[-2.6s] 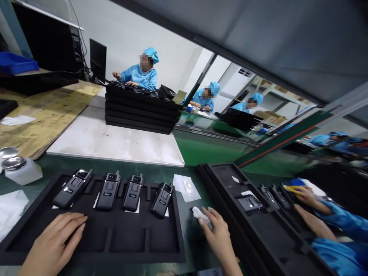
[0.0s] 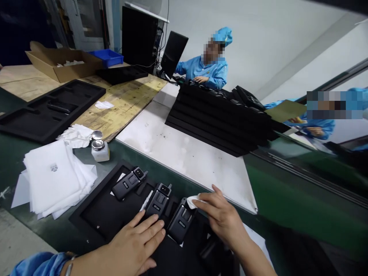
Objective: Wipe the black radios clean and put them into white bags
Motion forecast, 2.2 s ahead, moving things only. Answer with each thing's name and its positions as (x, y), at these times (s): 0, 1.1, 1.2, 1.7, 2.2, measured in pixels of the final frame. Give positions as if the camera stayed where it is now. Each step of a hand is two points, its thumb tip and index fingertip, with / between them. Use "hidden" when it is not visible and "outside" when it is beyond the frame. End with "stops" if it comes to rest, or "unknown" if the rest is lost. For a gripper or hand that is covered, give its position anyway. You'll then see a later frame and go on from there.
small white wipe: (193, 202) (225, 230) (230, 235) (222, 256) (182, 219)
left hand: (153, 258)/(168, 233) outside outside outside outside/(177, 260)
right hand: (204, 202)/(189, 200) (243, 239)/(224, 231) (248, 246)/(229, 237) outside/(229, 261) (191, 235)/(179, 220)

